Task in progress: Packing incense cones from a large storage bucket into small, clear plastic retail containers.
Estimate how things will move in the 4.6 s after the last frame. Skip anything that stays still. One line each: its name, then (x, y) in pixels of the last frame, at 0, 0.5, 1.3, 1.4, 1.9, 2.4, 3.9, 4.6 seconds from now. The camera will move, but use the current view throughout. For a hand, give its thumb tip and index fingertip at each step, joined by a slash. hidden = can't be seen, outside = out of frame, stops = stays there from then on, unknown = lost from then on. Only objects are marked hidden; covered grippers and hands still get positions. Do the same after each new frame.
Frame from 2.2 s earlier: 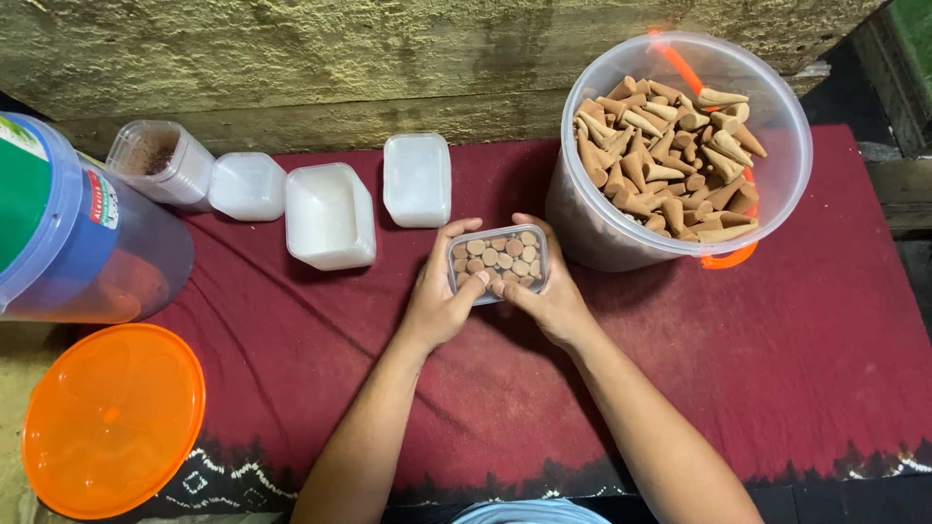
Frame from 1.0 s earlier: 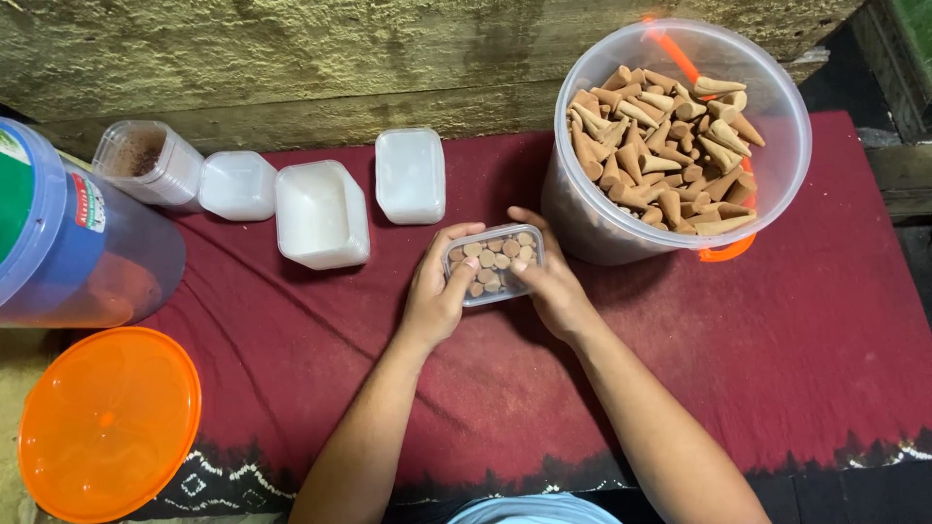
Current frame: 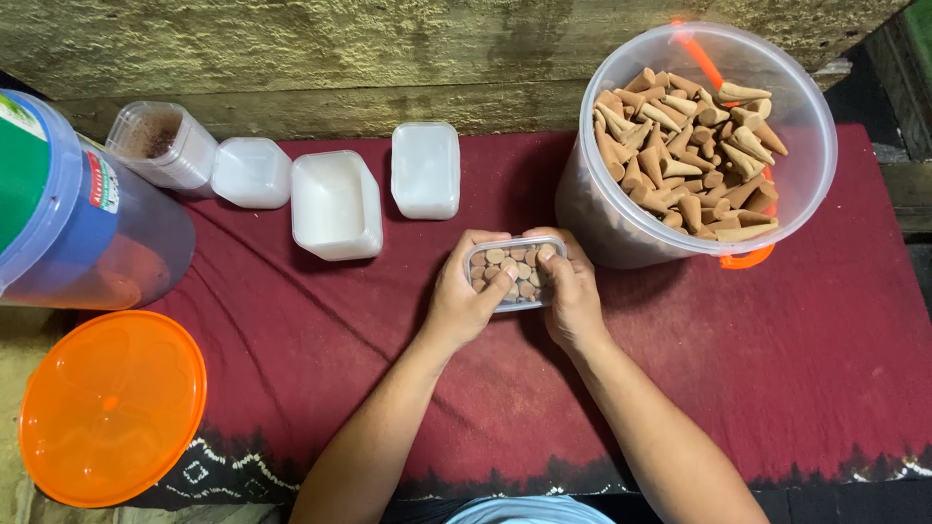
lidded clear container filled with incense cones: (514, 274) (494, 260) (655, 368) (722, 384) (889, 234) (869, 159) (859, 165) (850, 154)
left hand: (519, 275)/(511, 242) (468, 240)/(479, 229) (610, 352)/(618, 311) (692, 393)/(685, 335) (828, 269)/(831, 198) (819, 196)/(825, 126) (818, 207)/(814, 131) (541, 375)/(549, 345)
right hand: (546, 251)/(535, 234) (505, 275)/(523, 211) (669, 434)/(694, 330) (711, 439)/(753, 346) (889, 271)/outside (871, 191)/outside (858, 207)/(917, 146) (713, 372)/(695, 357)

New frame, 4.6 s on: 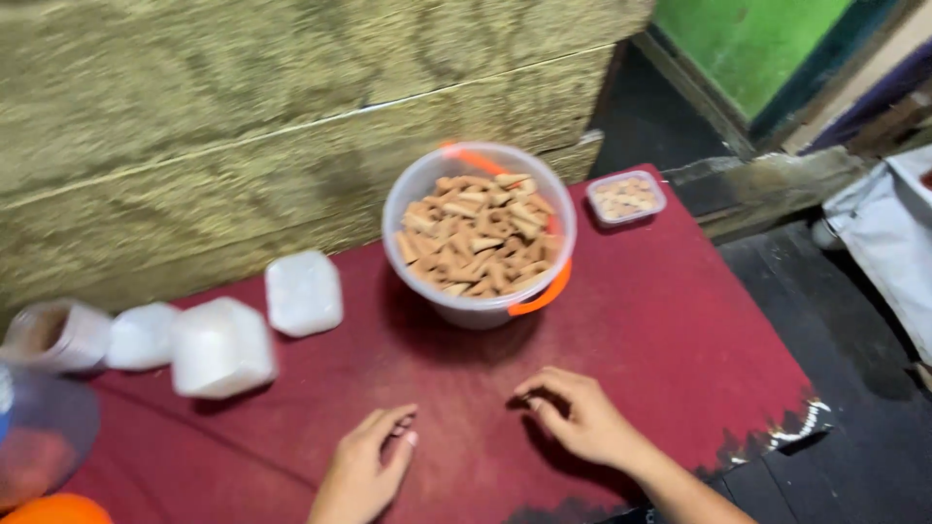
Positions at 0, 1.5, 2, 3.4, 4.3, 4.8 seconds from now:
open clear rectangular plastic container: (221, 348) (201, 304) (322, 356) (345, 366) (356, 363) (363, 372)
left hand: (407, 442)/(413, 413) (154, 387)/(94, 330) (191, 363)/(267, 307) (241, 359)/(305, 313) (260, 361)/(315, 315) (280, 368)/(330, 326)
right hand: (538, 406)/(521, 396) (175, 368)/(166, 375) (304, 427)/(290, 404) (312, 427)/(315, 392) (328, 404)/(326, 402) (357, 410)/(346, 406)

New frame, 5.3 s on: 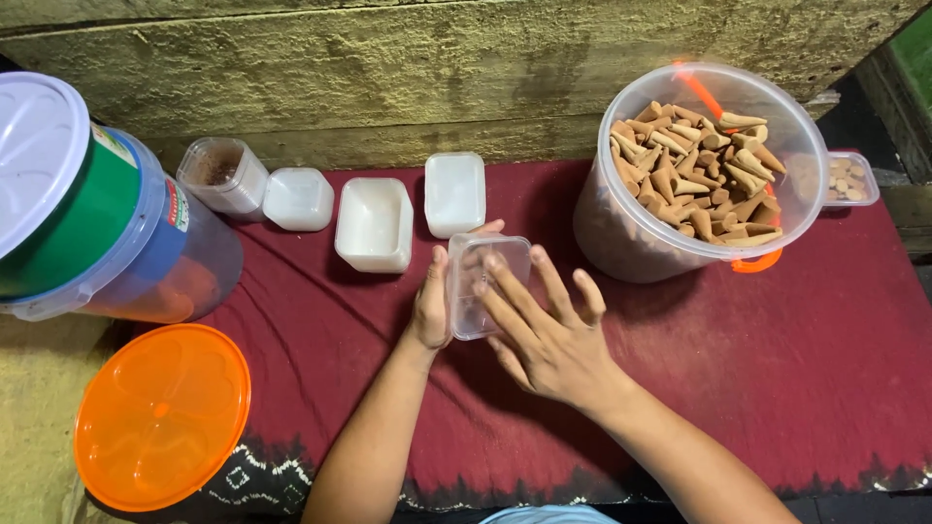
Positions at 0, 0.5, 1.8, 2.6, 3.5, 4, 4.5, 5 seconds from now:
open clear rectangular plastic container: (488, 285) (486, 285) (481, 289) (481, 295) (491, 287) (476, 284) (518, 288) (523, 300)
left hand: (434, 244)/(493, 215) (431, 245)/(488, 216) (431, 252)/(490, 228) (440, 257)/(498, 235) (458, 263)/(503, 237) (435, 237)/(482, 232) (527, 303)/(505, 235) (428, 249)/(469, 230)
right hand: (494, 332)/(478, 280) (472, 346)/(456, 284) (513, 351)/(484, 300) (503, 354)/(470, 304) (525, 346)/(526, 332) (556, 306)/(535, 295) (529, 318)/(545, 241) (525, 339)/(549, 288)

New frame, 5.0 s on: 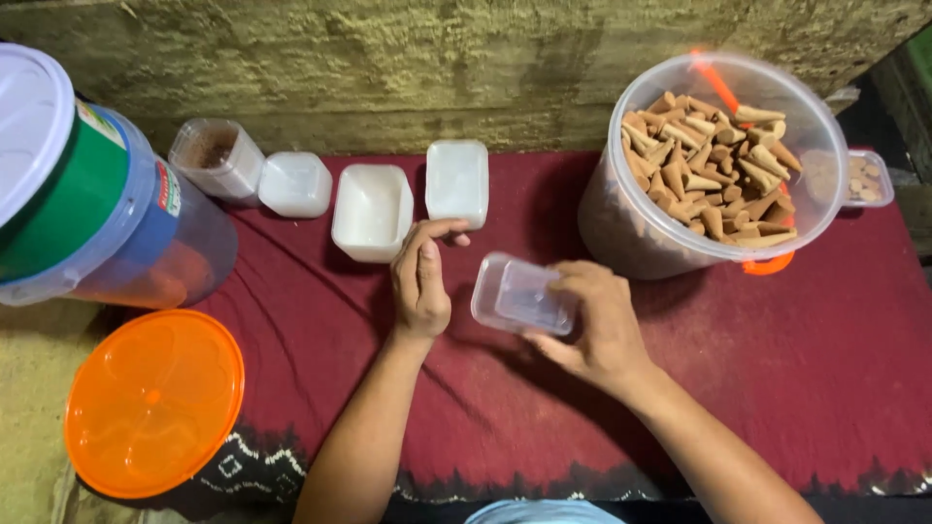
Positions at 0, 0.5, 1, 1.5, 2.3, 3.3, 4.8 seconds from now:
open clear rectangular plastic container: (524, 295) (539, 287) (519, 316) (523, 318) (545, 307) (546, 318) (532, 325)
left hand: (427, 242)/(471, 223) (491, 281)/(514, 235) (510, 285)/(531, 259) (514, 284)/(533, 261) (523, 337)/(526, 273) (526, 336)/(526, 278) (684, 155)/(683, 141)
right hand: (525, 336)/(552, 284) (589, 284)/(554, 279) (559, 332)/(553, 272) (559, 329)/(558, 269) (604, 319)/(587, 270) (604, 317)/(582, 274) (723, 127)/(709, 124)

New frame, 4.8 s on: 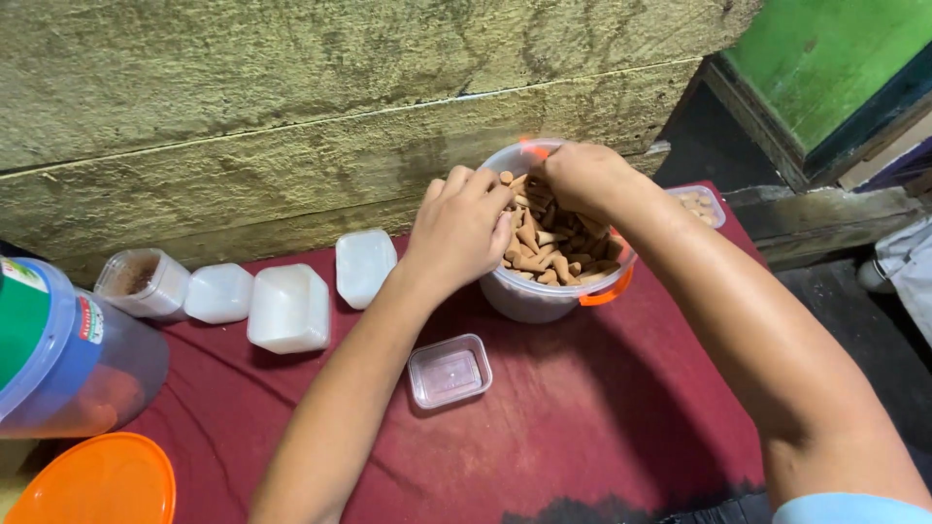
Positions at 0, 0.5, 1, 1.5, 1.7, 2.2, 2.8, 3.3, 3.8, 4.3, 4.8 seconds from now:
tan incense cone: hidden hidden hidden (592, 159) (585, 151) (607, 132) (599, 140) (600, 141) (580, 188) (432, 367) hidden
left hand: (506, 216)/(505, 206) (502, 220)/(519, 214) (542, 222)/(547, 221) (517, 189)/(523, 183) (548, 203)/(559, 189) (544, 213)/(543, 212) (594, 231)/(591, 210) (591, 222)/(595, 218) (426, 324)/(440, 311) (409, 365)/(404, 363) (412, 361)/(405, 356)
right hand: (558, 182)/(551, 180) (557, 175)/(565, 172) (613, 203)/(621, 194) (613, 158)/(614, 152) (600, 167)/(603, 157) (610, 149)/(622, 137) (604, 157)/(616, 145) (607, 158)/(617, 144) (598, 199)/(604, 183) (443, 366)/(435, 363) (431, 360)/(432, 352)

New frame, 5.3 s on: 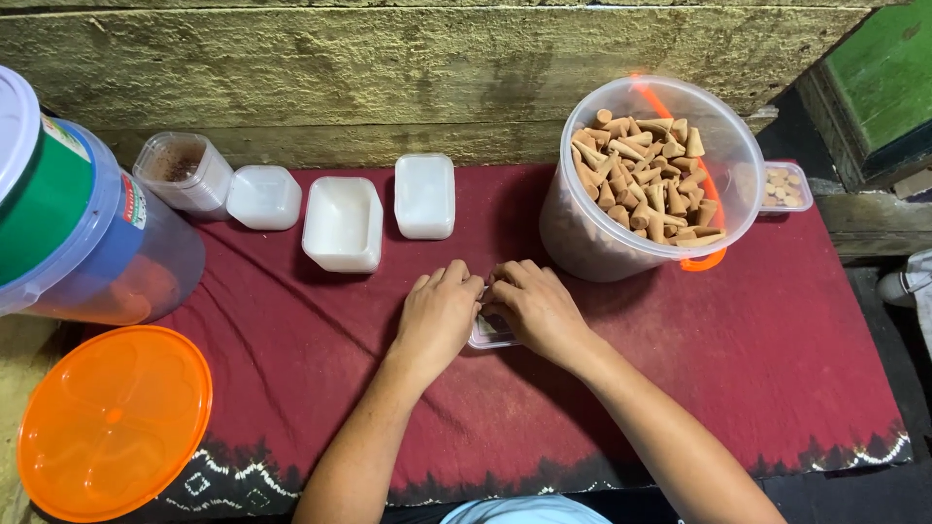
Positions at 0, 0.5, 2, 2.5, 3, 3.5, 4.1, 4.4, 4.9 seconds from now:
left hand: (474, 308)/(472, 299) (472, 307)/(469, 299) (472, 307)/(469, 299) (470, 309)/(468, 301) (461, 295)/(461, 291) (464, 298)/(465, 292) (460, 295)/(463, 285) (464, 302)/(459, 298) (470, 308)/(465, 301)
right hand: (496, 311)/(498, 303) (495, 310)/(499, 301) (504, 303)/(505, 297) (506, 289)/(502, 292) (507, 298)/(506, 298) (495, 302)/(498, 309) (501, 293)/(507, 302) (503, 295)/(514, 300) (505, 306)/(512, 303)

